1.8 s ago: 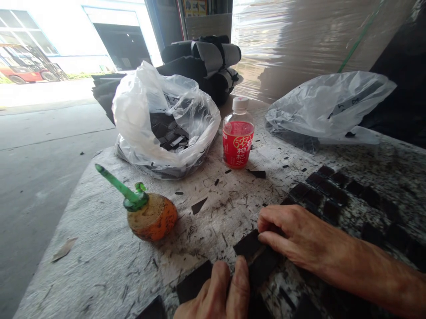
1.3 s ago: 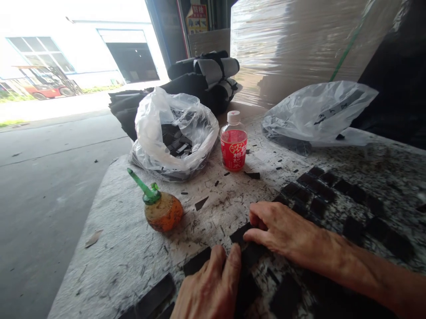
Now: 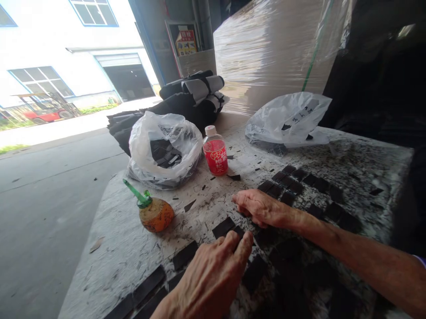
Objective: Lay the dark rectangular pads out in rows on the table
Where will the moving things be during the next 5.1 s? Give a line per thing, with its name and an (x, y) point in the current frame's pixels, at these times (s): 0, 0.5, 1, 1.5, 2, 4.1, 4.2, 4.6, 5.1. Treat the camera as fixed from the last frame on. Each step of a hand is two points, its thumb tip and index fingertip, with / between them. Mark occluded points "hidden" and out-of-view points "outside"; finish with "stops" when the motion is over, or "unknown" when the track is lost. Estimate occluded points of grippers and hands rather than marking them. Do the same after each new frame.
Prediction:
left hand: (228, 261)/(252, 239) (220, 243)/(244, 222) (224, 236)/(238, 231) (223, 236)/(236, 238) (238, 249)/(246, 233) (235, 243)/(250, 243) (235, 244)/(251, 242) (227, 250)/(243, 239) (261, 262)/(255, 264)
right hand: (230, 201)/(234, 212) (226, 200)/(235, 216) (227, 200)/(234, 217) (233, 185)/(237, 205) (229, 190)/(231, 207) (259, 213)/(256, 210) (257, 214)/(255, 211) (255, 214)/(252, 206) (263, 211)/(266, 210)

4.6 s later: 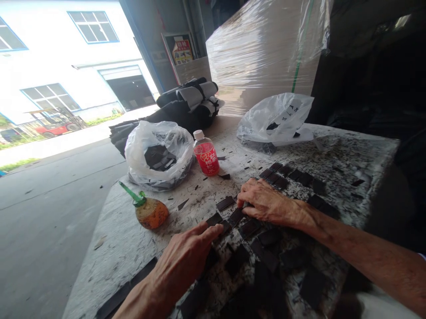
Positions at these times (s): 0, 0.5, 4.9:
dark rectangular pad: hidden (228, 245) (249, 226)
left hand: (211, 241)/(227, 231) (232, 246)/(232, 251) unknown
right hand: (240, 210)/(239, 203) (244, 206)/(247, 205) (258, 219)/(260, 217)

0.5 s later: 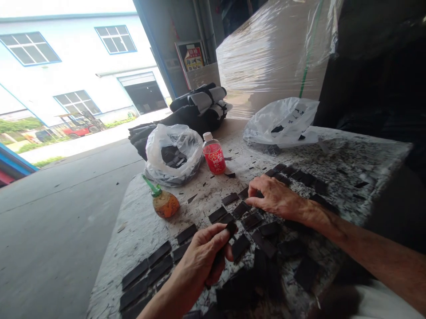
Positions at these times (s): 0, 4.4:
dark rectangular pad: (231, 229) (251, 218)
right hand: (247, 199)/(250, 199) (260, 213)/(261, 211)

